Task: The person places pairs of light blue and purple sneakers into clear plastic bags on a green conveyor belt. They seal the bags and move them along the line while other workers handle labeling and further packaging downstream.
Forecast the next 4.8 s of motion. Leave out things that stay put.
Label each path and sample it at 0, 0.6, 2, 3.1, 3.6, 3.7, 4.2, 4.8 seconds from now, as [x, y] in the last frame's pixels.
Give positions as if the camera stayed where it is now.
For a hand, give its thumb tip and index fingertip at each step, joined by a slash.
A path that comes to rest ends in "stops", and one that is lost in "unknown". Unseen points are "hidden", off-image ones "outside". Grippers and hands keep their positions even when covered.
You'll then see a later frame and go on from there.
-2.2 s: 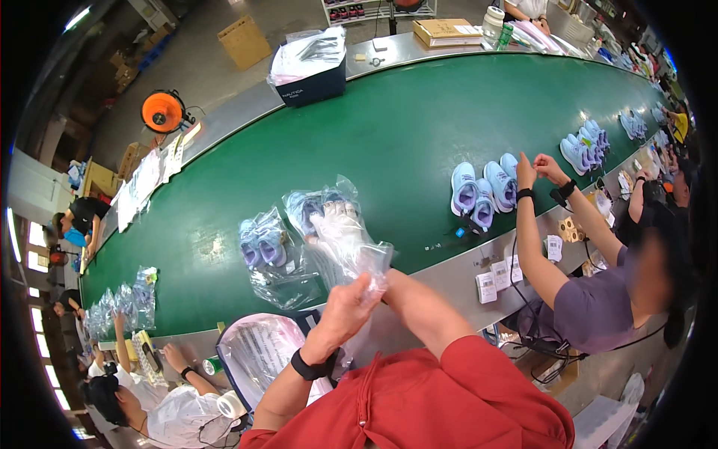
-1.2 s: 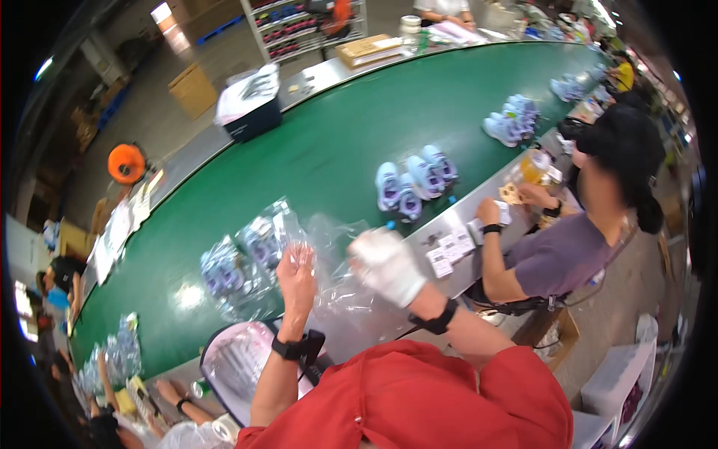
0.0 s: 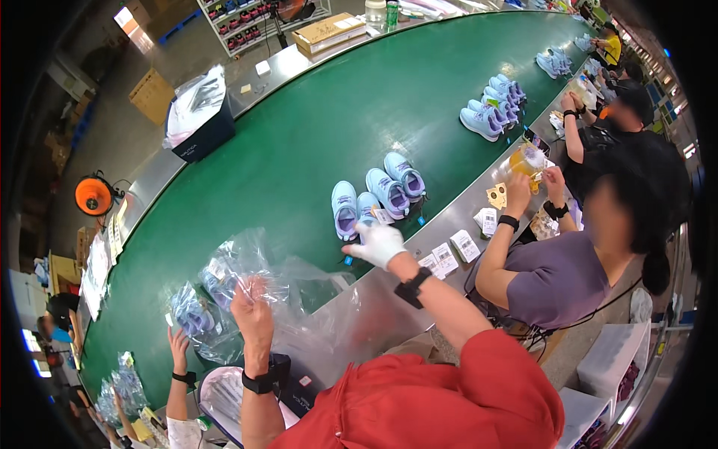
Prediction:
pair of light blue and purple sneakers: [356, 211] [339, 223] [265, 275] [233, 285] stops
pair of light blue and purple sneakers: [396, 185] [396, 185] [396, 185] [396, 185] [396, 185] [396, 185] [353, 218] [338, 225]
clear plastic bag: [309, 303] [292, 300] [269, 283] [242, 272] stops
clear plastic bag: hidden hidden hidden [304, 318] [316, 300] [310, 281] [294, 316] [293, 313]
left hand: [258, 283]/[262, 282] [252, 278]/[256, 283] [300, 330]/[293, 325] [272, 295]/[278, 301] [339, 365]/[336, 365] [312, 345]/[310, 343] [252, 297]/[256, 301] [245, 288]/[250, 294]
right hand: [347, 252]/[359, 231] [389, 222]/[361, 224] [273, 303]/[274, 291] [312, 305]/[317, 298] [315, 286]/[314, 279] [311, 292]/[312, 288] [340, 261]/[348, 239] [379, 229]/[357, 230]

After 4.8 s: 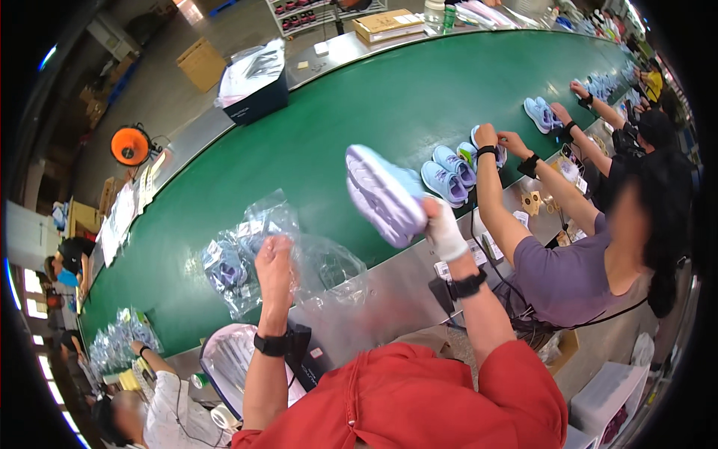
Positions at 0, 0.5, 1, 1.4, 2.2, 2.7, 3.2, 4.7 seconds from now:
pair of light blue and purple sneakers: [387, 194] [336, 264] [348, 264] [335, 236] [290, 220] stops
pair of light blue and purple sneakers: [449, 176] [449, 176] [449, 176] [449, 176] [449, 176] [449, 176] [449, 176] [404, 234]
clear plastic bag: [323, 278] [331, 266] [339, 268] [340, 240] [304, 223] stops
clear plastic bag: hidden hidden hidden hidden [322, 244] [350, 253] [397, 256] [368, 279]
left hand: [286, 239]/[289, 245] [355, 272]/[355, 264] [349, 305]/[351, 297] [369, 286]/[363, 281] [313, 246]/[321, 247] [300, 250]/[304, 248] [378, 323]/[383, 316] [325, 223]/[334, 223]
right hand: [429, 200]/[404, 201] [357, 316]/[363, 304] [342, 302]/[344, 284] [321, 275]/[323, 260] [336, 273]/[337, 280] [400, 252]/[414, 243] [366, 233]/[367, 219] [460, 232]/[424, 224]

